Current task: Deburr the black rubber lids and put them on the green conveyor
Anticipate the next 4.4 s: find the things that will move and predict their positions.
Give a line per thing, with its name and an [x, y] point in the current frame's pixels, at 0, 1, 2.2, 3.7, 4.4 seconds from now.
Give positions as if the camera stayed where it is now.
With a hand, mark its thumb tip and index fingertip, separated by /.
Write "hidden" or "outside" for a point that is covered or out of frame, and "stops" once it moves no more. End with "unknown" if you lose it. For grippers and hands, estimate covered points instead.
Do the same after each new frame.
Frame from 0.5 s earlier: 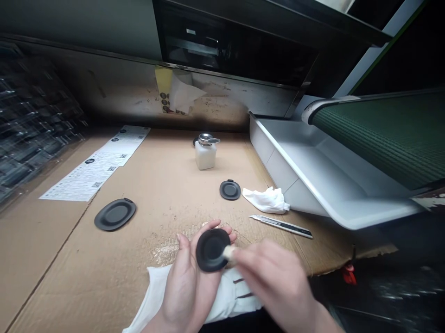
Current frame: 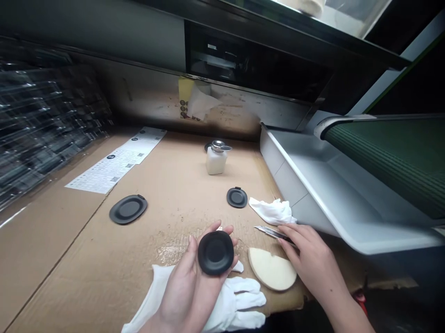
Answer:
black rubber lid: [216, 253] [215, 256] [225, 261] stops
silver utility knife: [278, 236] [274, 239] hidden [289, 268] [287, 268]
white wiping cloth: [273, 211] [261, 205] [246, 221] [284, 214] [284, 214]
left hand: [202, 237]/[217, 224] [201, 239]/[222, 229] [216, 239]/[230, 229] [234, 271]/[229, 234] [235, 271]/[226, 234]
right hand: [282, 241]/[277, 231] [265, 199]/[265, 205] [253, 224]/[257, 235] [270, 265]/[259, 254] [276, 260]/[266, 258]

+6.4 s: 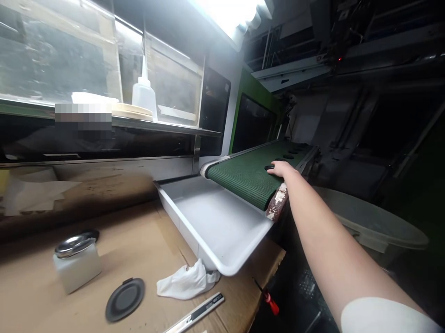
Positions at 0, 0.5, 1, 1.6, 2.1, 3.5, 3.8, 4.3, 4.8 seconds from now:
black rubber lid: [270, 166] [252, 145] outside outside outside outside outside outside outside
cream half-round sponge pad: outside outside outside [182, 332] outside outside outside outside outside
right hand: [269, 168]/[271, 165] [252, 154]/[256, 137] outside outside/[168, 326] outside outside outside outside outside

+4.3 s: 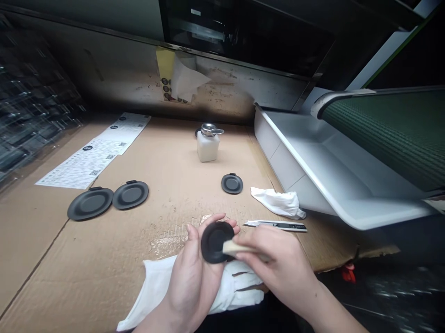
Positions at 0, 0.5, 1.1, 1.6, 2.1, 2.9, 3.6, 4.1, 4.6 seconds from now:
black rubber lid: [218, 241] [221, 243] [215, 249] [213, 240] [213, 241] [211, 235] [212, 235] [211, 242] [220, 243]
cream half-round sponge pad: [238, 248] [232, 238] [206, 211] [252, 246] [262, 249] stops
silver utility knife: [277, 226] [277, 226] [277, 226] [277, 226] [270, 214] [226, 239] [224, 242] [263, 226] [270, 227]
white wiping cloth: [279, 202] [279, 202] [279, 202] [279, 202] [279, 202] [279, 202] [279, 202] [279, 202] [260, 197]
left hand: [192, 222]/[222, 216] [203, 222]/[225, 219] [204, 223]/[223, 217] [195, 226]/[210, 211] [195, 225]/[208, 220] [195, 226]/[207, 213] [196, 225]/[208, 214] [194, 225]/[215, 218] [212, 229]/[227, 216]
right hand: [235, 252]/[228, 248] [241, 239]/[232, 239] [214, 217]/[207, 211] [256, 252]/[251, 237] [270, 217]/[265, 214] [229, 244]/[220, 226] [227, 248]/[216, 231] [268, 219]/[258, 213] [259, 187]/[255, 192]

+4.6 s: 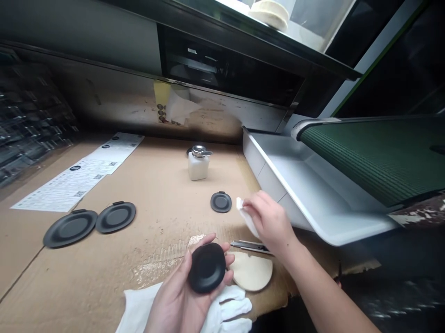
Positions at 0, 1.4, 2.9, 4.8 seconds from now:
black rubber lid: [207, 267] [208, 268] [219, 278] [238, 196]
silver utility knife: [256, 247] [256, 247] [259, 258] [261, 254]
white wiping cloth: [248, 216] [249, 212] [270, 224] [270, 224]
left hand: [199, 252]/[214, 238] [202, 247]/[212, 238] [210, 269]/[219, 241] unknown
right hand: [246, 206]/[242, 211] [256, 214]/[258, 221] [232, 255]/[221, 255] unknown

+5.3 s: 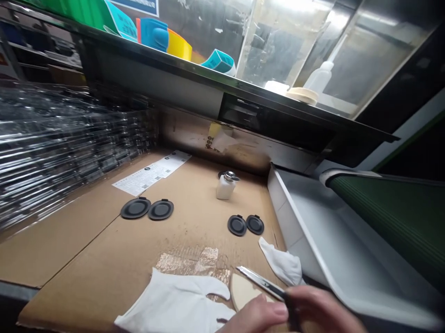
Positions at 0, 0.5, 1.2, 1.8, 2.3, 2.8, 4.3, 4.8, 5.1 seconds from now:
black rubber lid: hidden [204, 294] [210, 270] stops
cream half-round sponge pad: [248, 293] [245, 296] [214, 302] [218, 308] [230, 271] [234, 252] [233, 284] [211, 291] [235, 272]

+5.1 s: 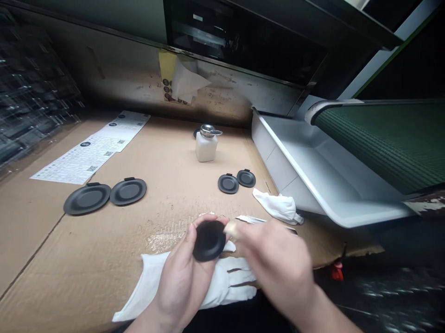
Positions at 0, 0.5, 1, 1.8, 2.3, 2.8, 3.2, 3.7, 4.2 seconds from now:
black rubber lid: [209, 240] [209, 240] [200, 245] [207, 234] [208, 241] [205, 238] [209, 240] [212, 240] [204, 238]
cream half-round sponge pad: [234, 229] [256, 221] [198, 213] [193, 241] [225, 235] [203, 241] [242, 230] [213, 250] [246, 236]
left hand: [193, 224]/[213, 218] [192, 221]/[213, 216] [197, 222]/[213, 217] [179, 221]/[213, 217] [184, 220]/[213, 211] [185, 220]/[213, 215] [184, 222]/[215, 214] [191, 225]/[217, 219] [182, 222]/[203, 213]
right hand: [250, 239]/[241, 226] [258, 225]/[254, 212] [204, 224]/[198, 212] [203, 250]/[191, 238] [228, 241]/[221, 232] [209, 248]/[203, 239] [252, 234]/[244, 228] [226, 259]/[215, 248] [247, 243]/[243, 231]

